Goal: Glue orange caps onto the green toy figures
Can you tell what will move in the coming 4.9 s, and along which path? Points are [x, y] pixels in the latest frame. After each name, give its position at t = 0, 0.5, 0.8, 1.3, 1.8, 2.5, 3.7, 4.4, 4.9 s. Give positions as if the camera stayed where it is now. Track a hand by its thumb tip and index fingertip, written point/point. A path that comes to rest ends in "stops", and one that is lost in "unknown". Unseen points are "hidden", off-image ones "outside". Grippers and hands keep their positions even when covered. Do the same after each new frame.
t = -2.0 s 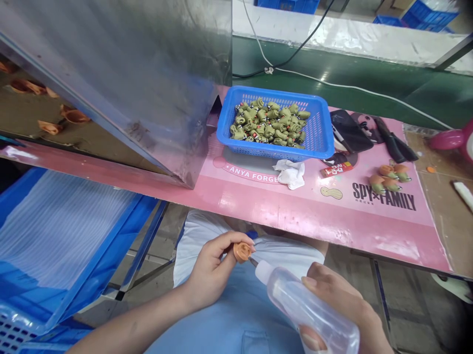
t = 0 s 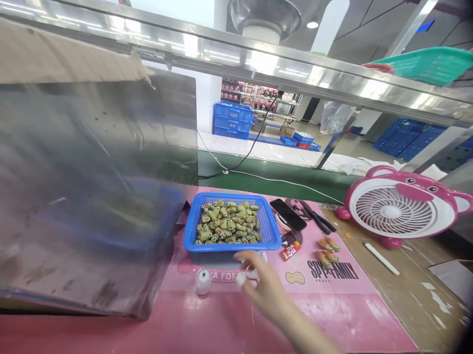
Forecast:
green toy figure: hidden hidden [241, 224] [238, 325] outside outside outside outside outside
right hand: [240, 270]/[235, 248] [238, 226]/[240, 221] [236, 222]/[239, 217] [247, 325]/[236, 309] outside outside outside outside outside

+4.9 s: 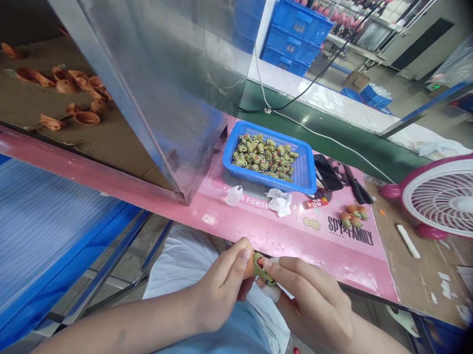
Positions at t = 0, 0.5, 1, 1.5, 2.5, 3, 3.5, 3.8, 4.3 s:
orange toy cap: [249, 265] [252, 262] [248, 252] [255, 246] [260, 254] [261, 253] [262, 251] [260, 250] [261, 246]
green toy figure: [262, 268] [266, 266] [262, 255] [269, 250] [277, 265] [278, 265] [279, 263] [278, 256] [274, 250]
left hand: [251, 247]/[254, 276] [253, 244]/[255, 272] [250, 233]/[252, 254] [255, 244]/[253, 251] [268, 264]/[259, 260] [269, 262]/[261, 258] [265, 262]/[267, 238] [254, 263]/[262, 244] [262, 255]/[261, 261]
right hand: [280, 277]/[264, 266] [283, 276]/[267, 263] [270, 266]/[260, 256] [271, 238]/[274, 252] [274, 275]/[277, 268] [275, 275]/[278, 268] [278, 273]/[279, 263] [281, 265]/[277, 249] [289, 264]/[281, 249]

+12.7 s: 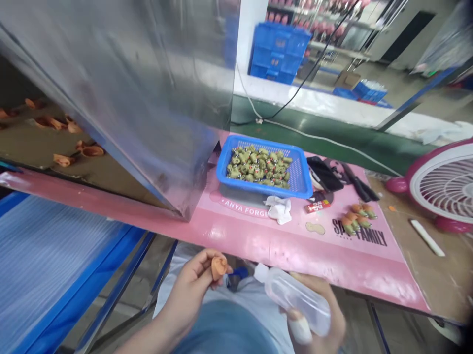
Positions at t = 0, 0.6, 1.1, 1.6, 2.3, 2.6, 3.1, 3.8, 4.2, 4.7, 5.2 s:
clear plastic glue bottle: [294, 298] [239, 207] [247, 212] stops
orange toy cap: [219, 266] hidden hidden [201, 254] [231, 265] [230, 269] [234, 266] [234, 270] [236, 274] [236, 271] [238, 268]
green toy figure: hidden hidden hidden [261, 164] [247, 269] [246, 272] [245, 268] [247, 271] [250, 276] [251, 273] [255, 270]
right hand: [283, 288]/[287, 270] [237, 215]/[241, 202] [269, 178]/[261, 172] [258, 165]/[260, 161] [257, 282]/[244, 263] [263, 281]/[242, 267] [262, 277]/[243, 263] [251, 284]/[244, 266] [257, 286]/[247, 272] [257, 285]/[248, 265] [263, 282]/[251, 264]

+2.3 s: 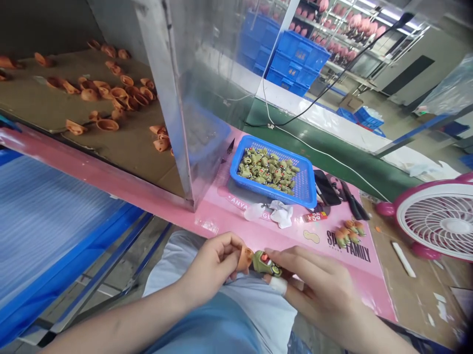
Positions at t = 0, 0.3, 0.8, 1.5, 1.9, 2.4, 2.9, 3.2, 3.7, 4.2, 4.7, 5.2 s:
orange toy cap: [245, 259] [244, 262] [248, 261] [252, 266] [254, 271] [253, 269] [252, 266] [254, 270] [253, 251] [249, 255] [251, 258] [250, 261]
green toy figure: [266, 264] [262, 266] [260, 263] [266, 266] [270, 272] [269, 269] [271, 266] [273, 271] [273, 255] [273, 263] [275, 265] [276, 268]
left hand: [247, 254]/[247, 257] [247, 256]/[247, 259] [249, 253]/[249, 261] [251, 249]/[255, 277] [254, 252]/[257, 283] [254, 249]/[256, 279] [256, 250]/[258, 279] [261, 254]/[261, 286] [251, 255]/[257, 234] [259, 254]/[257, 243] [267, 265]/[261, 250] [267, 267]/[263, 254]
right hand: [274, 277]/[265, 258] [278, 277]/[260, 261] [275, 273]/[259, 258] [268, 278]/[265, 260] [274, 280]/[269, 266] [272, 279]/[268, 260] [277, 278]/[271, 260] [277, 281]/[274, 264] [277, 254]/[282, 266] [279, 269]/[277, 271] [281, 273]/[282, 279] [280, 277]/[284, 283]

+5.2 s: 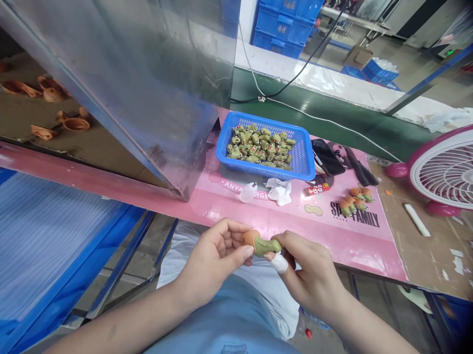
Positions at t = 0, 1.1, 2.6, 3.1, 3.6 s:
clear plastic glue bottle: [248, 193] [248, 193] [246, 194] [276, 217] [322, 264]
orange toy cap: [251, 242] [253, 234] hidden [333, 200] [333, 200]
green toy figure: [268, 247] [276, 236] hidden [335, 209] [335, 209]
left hand: [255, 247]/[251, 234] [249, 245]/[254, 229] [101, 151]/[107, 145] unknown
right hand: [270, 255]/[274, 260] [278, 244]/[273, 228] [239, 198]/[246, 186] [277, 221]/[283, 213] [324, 276]/[315, 251]

